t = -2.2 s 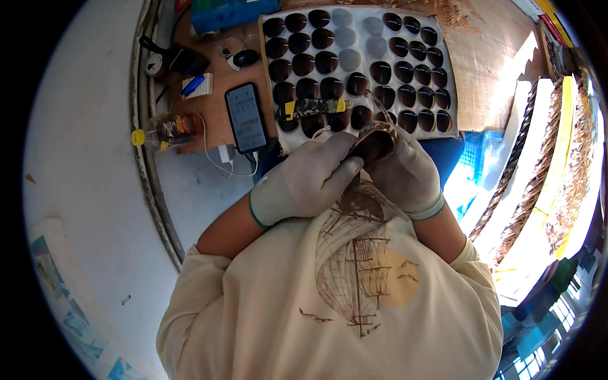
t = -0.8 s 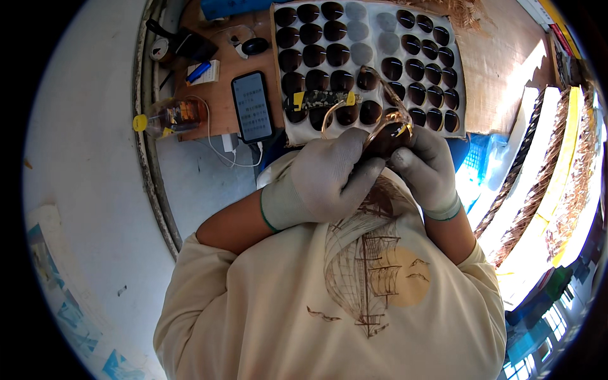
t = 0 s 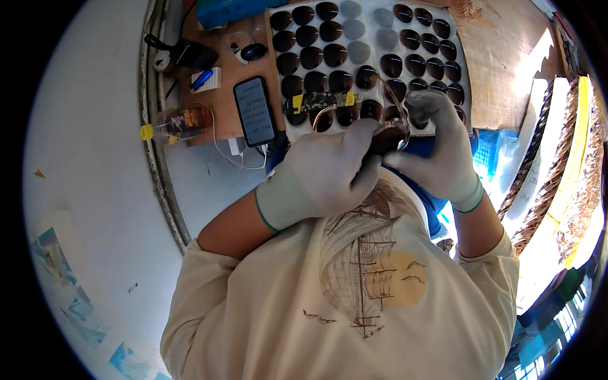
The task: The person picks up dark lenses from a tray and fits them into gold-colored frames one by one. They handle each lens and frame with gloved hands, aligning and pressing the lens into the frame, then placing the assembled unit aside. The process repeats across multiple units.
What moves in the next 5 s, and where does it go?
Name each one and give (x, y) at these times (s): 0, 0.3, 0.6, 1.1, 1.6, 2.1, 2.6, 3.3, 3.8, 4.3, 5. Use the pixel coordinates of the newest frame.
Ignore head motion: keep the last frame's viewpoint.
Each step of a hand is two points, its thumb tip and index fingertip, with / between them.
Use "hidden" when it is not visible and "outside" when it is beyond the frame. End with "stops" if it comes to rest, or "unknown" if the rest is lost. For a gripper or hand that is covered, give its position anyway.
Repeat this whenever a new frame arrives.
gold-colored glasses frame: (366, 123) (411, 165) (467, 121) (444, 78) (372, 126) (370, 134) (377, 146) (470, 84) (486, 102) stops
gold-colored glasses frame: hidden hidden hidden hidden hidden hidden hidden hidden hidden (331, 108) (360, 114)
dark lens: (386, 141) (399, 162) (455, 147) (436, 104) hidden hidden hidden hidden hidden hidden hidden
dark lens: (391, 66) (391, 66) (391, 66) (394, 64) (364, 121) (370, 136) (379, 157) hidden hidden hidden hidden
dark lens: (367, 77) (367, 77) (367, 77) (367, 77) (367, 77) (367, 77) (367, 77) (367, 77) (367, 77) (365, 76) (372, 124)
left hand: (366, 163)/(371, 126) (401, 119)/(405, 109) (388, 76)/(376, 58) (396, 73)/(384, 63) (345, 125)/(347, 110) (354, 143)/(357, 140) (355, 174)/(366, 153) (353, 4)/outside outside (316, 141)/(328, 125) (350, 139)/(356, 133)
right hand: (390, 158)/(410, 108) (408, 180)/(413, 159) (446, 158)/(471, 118) (432, 111)/(451, 69) (374, 152)/(364, 136) (386, 155)/(367, 147) (378, 172)/(374, 151) (470, 94)/(471, 90) (376, 92)/(383, 76) (369, 89)/(379, 67) (379, 144)/(390, 121)

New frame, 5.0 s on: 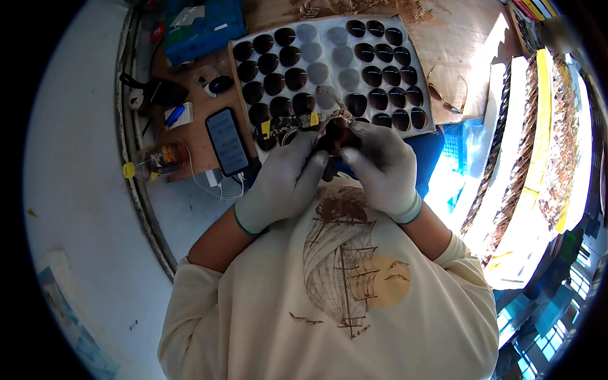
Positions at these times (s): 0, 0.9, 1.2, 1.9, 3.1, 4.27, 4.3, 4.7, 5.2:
gold-colored glasses frame: (325, 131) (334, 145) (335, 146) (339, 132) (424, 115) (340, 164) (339, 163) (358, 148) (339, 134)
dark lens: (336, 138) (332, 148) (332, 150) (338, 139) (422, 133) hidden hidden hidden hidden
dark lens: (355, 104) (355, 104) (355, 104) (355, 104) (362, 118) (342, 163) (341, 163) (356, 144) (342, 141)
left hand: (319, 155)/(324, 149) (316, 164)/(323, 162) (317, 164)/(322, 159) (326, 164)/(324, 129) (360, 131)/(354, 118) (324, 174)/(333, 163) (322, 174)/(331, 163) (345, 153)/(346, 155) (323, 148)/(338, 141)
right hand: (347, 156)/(353, 133) (347, 152)/(342, 165) (345, 168)/(337, 165) (345, 162)/(363, 165) (411, 145)/(413, 118) (358, 174)/(339, 169) (356, 173)/(336, 169) (369, 157)/(358, 155) (346, 150)/(346, 154)

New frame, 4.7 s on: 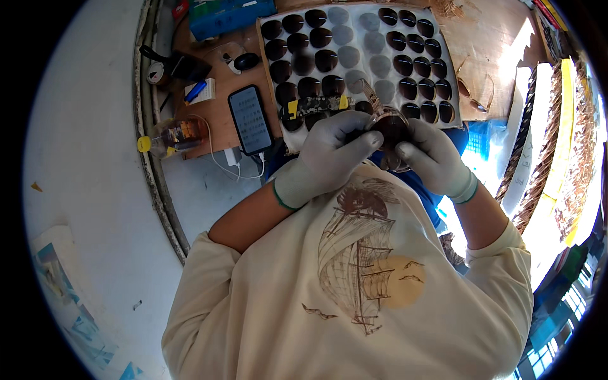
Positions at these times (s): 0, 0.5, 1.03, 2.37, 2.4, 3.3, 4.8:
gold-colored glasses frame: (389, 135) (382, 119) (368, 109) (471, 91) (470, 91) (473, 80) (480, 84)
dark lens: (389, 130) (377, 125) (367, 114) hidden hidden hidden hidden
dark lens: (364, 109) (364, 109) (364, 109) (364, 109) (364, 109) (364, 109) (415, 130)
left hand: (376, 138)/(377, 141) (355, 132)/(370, 126) (350, 116)/(355, 112) (378, 145)/(379, 119) (384, 149)/(385, 123) (385, 145)/(385, 128) (342, 135)/(350, 120)
right hand: (400, 145)/(388, 143) (378, 136)/(376, 141) (370, 134)/(371, 131) (471, 102)/(469, 87) (471, 103)/(468, 89) (469, 93)/(466, 83) (410, 140)/(417, 133)

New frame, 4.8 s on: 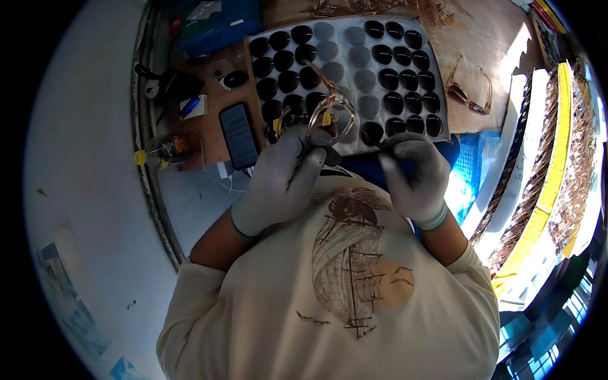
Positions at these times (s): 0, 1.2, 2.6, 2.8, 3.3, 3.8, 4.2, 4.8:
gold-colored glasses frame: (325, 120) (343, 137) (343, 144) (341, 140) (344, 143) (348, 145) (338, 142) (361, 144)
dark lens: (388, 148) (347, 142) (346, 148) (353, 148) (350, 149) (358, 154) (353, 150) (374, 156)
left hand: (315, 154)/(324, 139) (327, 157)/(339, 153) (327, 161)/(332, 159) (332, 160)/(335, 151) (329, 169)/(335, 160) (334, 175)/(335, 167) (337, 171)/(339, 149) (355, 176)/(362, 143)
right hand: (386, 157)/(392, 150) (363, 152)/(350, 149) (358, 156)/(354, 157) (380, 138)/(342, 132) (362, 149)/(344, 153) (364, 171)/(351, 159) (356, 170)/(358, 166) (379, 161)/(393, 147)

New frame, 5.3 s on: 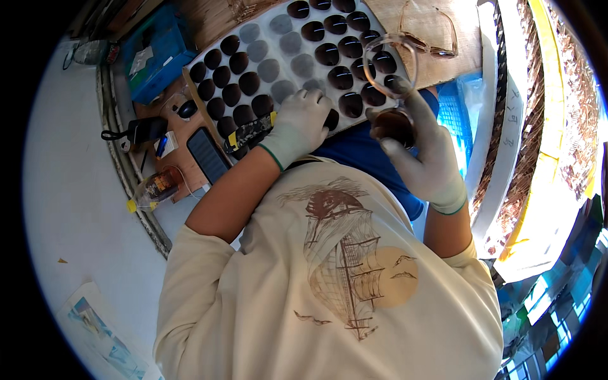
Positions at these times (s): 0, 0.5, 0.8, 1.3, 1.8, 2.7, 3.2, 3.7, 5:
gold-colored glasses frame: (391, 93) (338, 125) (326, 152) (331, 149) (322, 126) (316, 145) (312, 152) (395, 45) hidden
dark lens: (330, 119) (328, 136) (334, 147) (340, 143) (329, 127) (329, 146) (323, 157) hidden hidden
left hand: (324, 126)/(325, 104) (307, 141)/(308, 119) (301, 162)/(310, 144) (310, 162)/(316, 145) (314, 148)/(311, 125) (298, 167)/(300, 152) (297, 180)/(297, 157) (312, 156)/(315, 122) (360, 181)/(368, 169)
right hand: (391, 139)/(397, 82) (337, 160)/(335, 137) (343, 172)/(320, 157) (348, 153)/(329, 146) (330, 147)/(329, 140) (327, 167)/(321, 147) (316, 181)/(324, 164) (416, 81)/(407, 56) (552, 198)/(563, 182)

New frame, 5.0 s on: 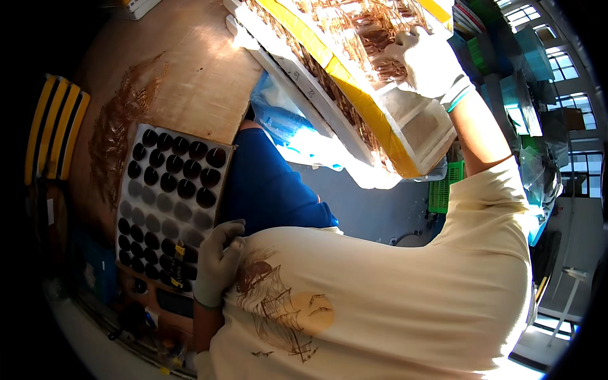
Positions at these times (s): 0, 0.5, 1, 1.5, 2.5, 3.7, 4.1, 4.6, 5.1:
gold-colored glasses frame: hidden hidden hidden hidden (99, 207) (162, 276) (171, 268) (180, 271) (192, 278)
dark lens: (124, 226) (124, 226) (124, 226) (124, 226) (124, 226) (170, 251) (162, 275) (171, 285) (186, 292)
left hand: (237, 242)/(239, 228) (238, 236)/(237, 224) (207, 286)/(197, 273) (134, 215)/(121, 208) (88, 207)/(91, 205) (175, 290)/(170, 273) (182, 278)/(178, 265) (195, 286)/(192, 272) (203, 297)/(204, 287)
right hand: (401, 70)/(391, 49) (397, 149)/(411, 113) (207, 217)/(204, 210) (161, 181)/(155, 169) (137, 220)/(135, 206) (188, 230)/(181, 222) (180, 252)/(168, 243) (183, 264)/(181, 260) (200, 274)/(201, 272)

